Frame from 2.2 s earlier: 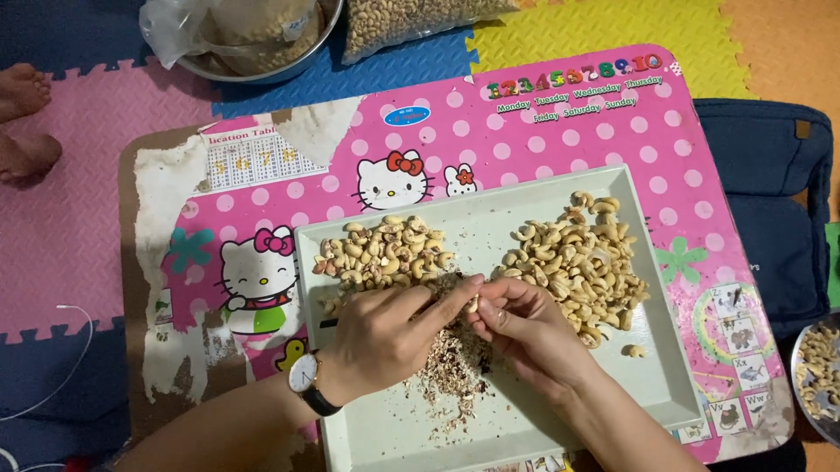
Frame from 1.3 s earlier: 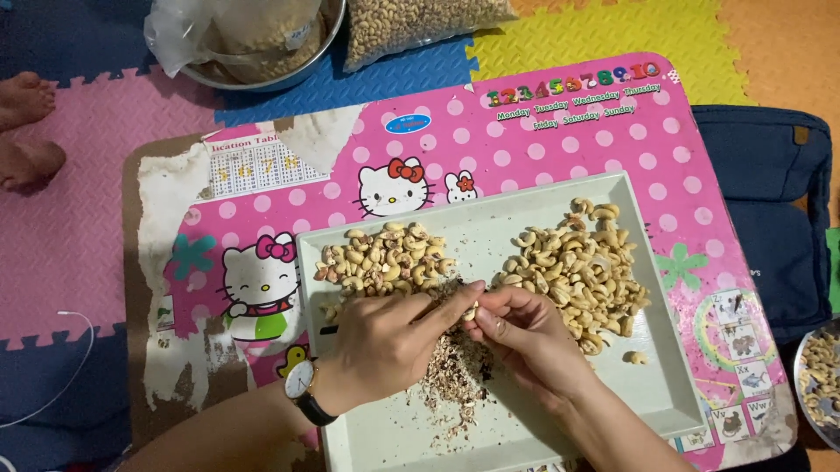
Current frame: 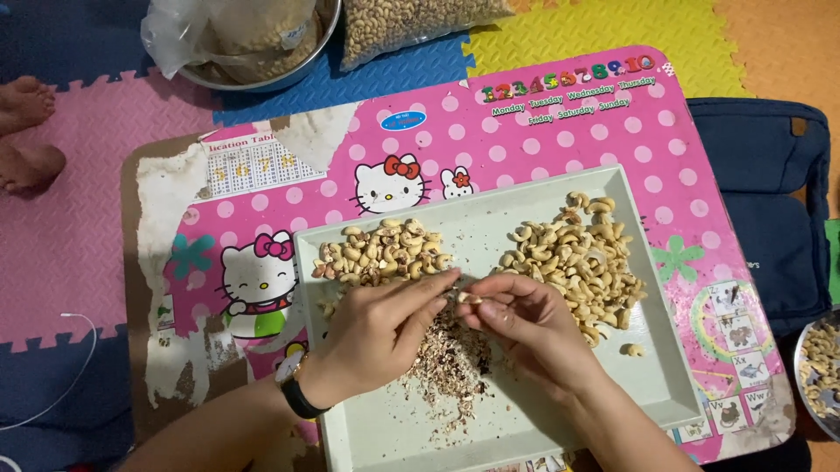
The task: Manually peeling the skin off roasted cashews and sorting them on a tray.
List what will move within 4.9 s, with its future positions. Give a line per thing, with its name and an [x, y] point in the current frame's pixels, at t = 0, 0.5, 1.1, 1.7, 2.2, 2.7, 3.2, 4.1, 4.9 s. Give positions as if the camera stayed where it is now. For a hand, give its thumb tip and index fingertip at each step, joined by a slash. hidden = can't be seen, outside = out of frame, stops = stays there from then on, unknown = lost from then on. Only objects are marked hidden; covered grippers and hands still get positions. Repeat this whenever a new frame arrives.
small black-handled knife: [458, 282] [459, 309] [458, 306] [455, 305] [460, 296] [470, 306] [461, 303] [459, 304] [465, 293]
cashew nut: [466, 298] [473, 302] [472, 303] [469, 303] [475, 300] [485, 295] [480, 301] [478, 306] [490, 298]
left hand: [434, 303]/[457, 271] [446, 317]/[473, 278] [449, 317]/[471, 273] [441, 307]/[468, 274] [437, 313]/[466, 273] [447, 323]/[479, 290] [439, 314]/[471, 277] [440, 309]/[472, 279] [445, 311]/[458, 289]
right hand: [485, 312]/[474, 291] [487, 310]/[479, 290] [481, 324]/[480, 297] [479, 323]/[479, 299] [487, 319]/[478, 289] [487, 313]/[478, 276] [487, 322]/[486, 297] [485, 323]/[485, 304] [484, 313]/[494, 303]

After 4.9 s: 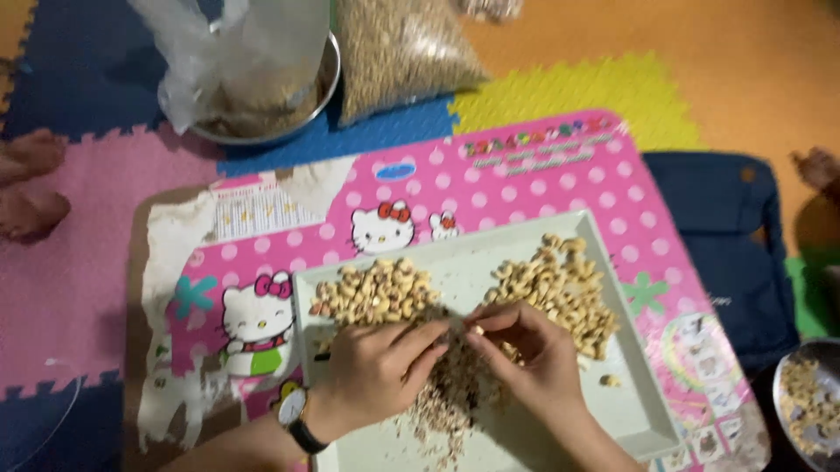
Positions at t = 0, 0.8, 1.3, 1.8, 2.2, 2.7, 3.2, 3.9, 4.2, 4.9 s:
small black-handled knife: [453, 325] hidden hidden hidden hidden hidden hidden [448, 292] [448, 302] [451, 310]
cashew nut: hidden hidden hidden hidden hidden hidden [452, 290] [472, 300] [470, 304] [465, 313]
left hand: [434, 342]/[447, 321] [425, 341]/[432, 338] [426, 356]/[428, 349] [417, 366]/[426, 361] [419, 366]/[427, 366] [419, 370]/[426, 370] [418, 383]/[423, 348] [433, 313]/[456, 265] [430, 313]/[463, 268] [422, 310]/[463, 276]
right hand: [471, 345]/[480, 336] [535, 324]/[539, 310] [433, 326]/[398, 319] [407, 337]/[389, 329] [402, 339]/[389, 328] [398, 336]/[386, 323] [461, 304]/[448, 286] [482, 306]/[467, 285] [481, 307]/[468, 293] [474, 318]/[468, 310]

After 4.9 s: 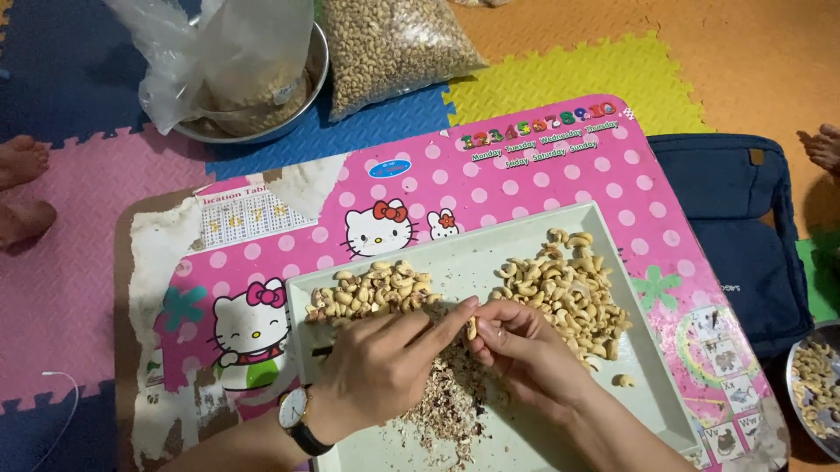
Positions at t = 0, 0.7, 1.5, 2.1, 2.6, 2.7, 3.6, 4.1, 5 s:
small black-handled knife: [458, 330] [459, 331] [456, 335] [462, 332] [459, 331] [460, 331] [459, 332] [455, 332] [428, 328]
left hand: [428, 331]/[470, 295] [430, 327]/[474, 298] [426, 336]/[475, 307] [437, 342]/[477, 302] [440, 346]/[477, 304] [438, 343]/[477, 302] [427, 340]/[476, 305] [435, 340]/[475, 308] [442, 338]/[409, 338]

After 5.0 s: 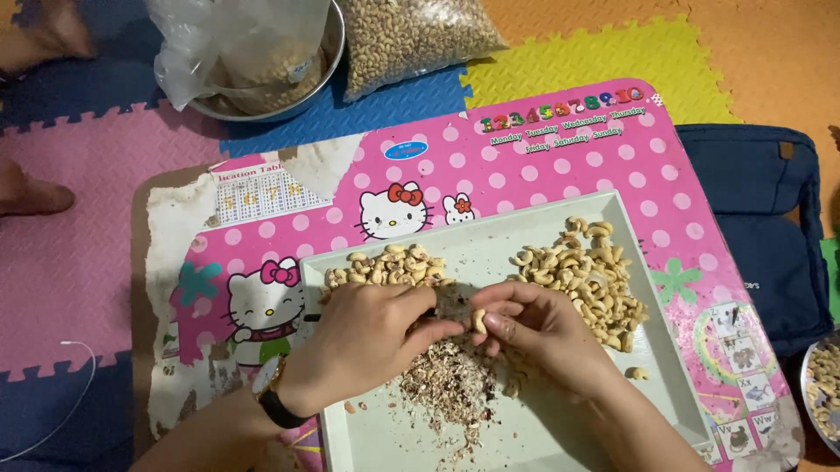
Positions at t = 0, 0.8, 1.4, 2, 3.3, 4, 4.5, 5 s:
small black-handled knife: [440, 315] [419, 266] [425, 281] [472, 309] [468, 321] stops
cashew nut: hidden hidden [447, 285] [486, 298] [478, 315] [479, 322] [484, 312] [483, 314]
left hand: [453, 325]/[419, 324] [406, 272]/[406, 265] [439, 294]/[440, 277] [457, 318]/[480, 281] [440, 325]/[487, 300] [435, 325]/[492, 308] [452, 330]/[490, 300] [444, 328]/[489, 301]
right hand: [489, 323]/[473, 305] [561, 302]/[556, 280] [482, 328]/[462, 286] [495, 314]/[480, 296] [487, 334]/[477, 316] [487, 341]/[478, 322] [490, 331]/[478, 314] [490, 327]/[478, 316]

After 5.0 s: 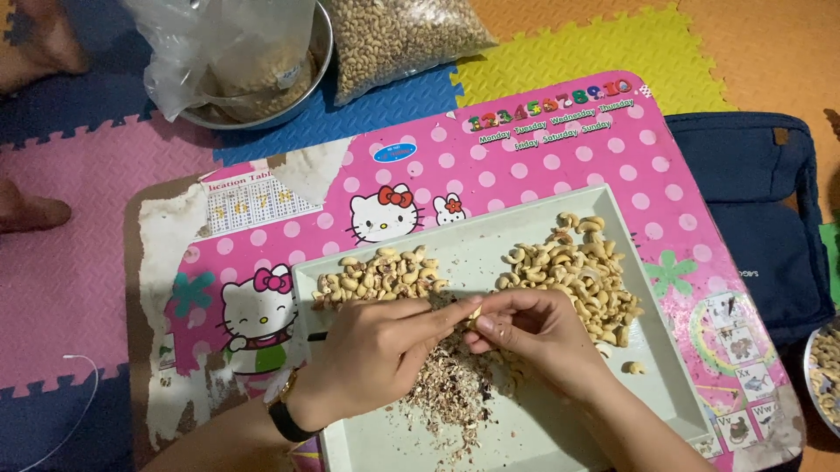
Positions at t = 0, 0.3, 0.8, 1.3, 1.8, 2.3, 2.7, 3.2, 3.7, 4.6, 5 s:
left hand: [432, 331]/[476, 302] [426, 326]/[477, 301] [426, 326]/[475, 306] [437, 320]/[452, 295] [429, 330]/[475, 302] [425, 325]/[471, 302] [423, 328]/[471, 301] [424, 327]/[472, 305] [422, 323]/[472, 297] [436, 325]/[464, 291] [422, 326]/[471, 301]
right hand: [482, 327]/[469, 316] [480, 328]/[467, 315] [479, 335]/[469, 322] [488, 327]/[471, 286] [482, 334]/[471, 297] [480, 335]/[472, 297] [479, 334]/[472, 299] [480, 338]/[472, 300] [477, 337]/[469, 301] [472, 344]/[464, 319] [471, 347]/[461, 326]

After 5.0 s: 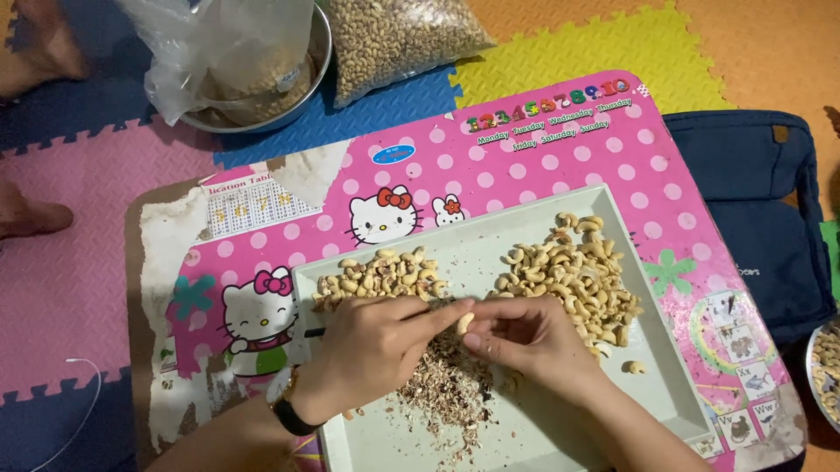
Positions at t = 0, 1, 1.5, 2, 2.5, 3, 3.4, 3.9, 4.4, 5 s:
left hand: [420, 326]/[469, 301] [422, 328]/[473, 295] [417, 324]/[472, 295] [439, 331]/[470, 298] [436, 330]/[475, 299] [437, 328]/[471, 296] [441, 333]/[471, 296] [440, 333]/[469, 299] [422, 324]/[470, 298] [425, 324]/[471, 298]
right hand: [470, 347]/[460, 326] [479, 330]/[466, 303] [479, 330]/[464, 305] [485, 328]/[466, 301] [483, 329]/[467, 302] [482, 331]/[463, 302] stops

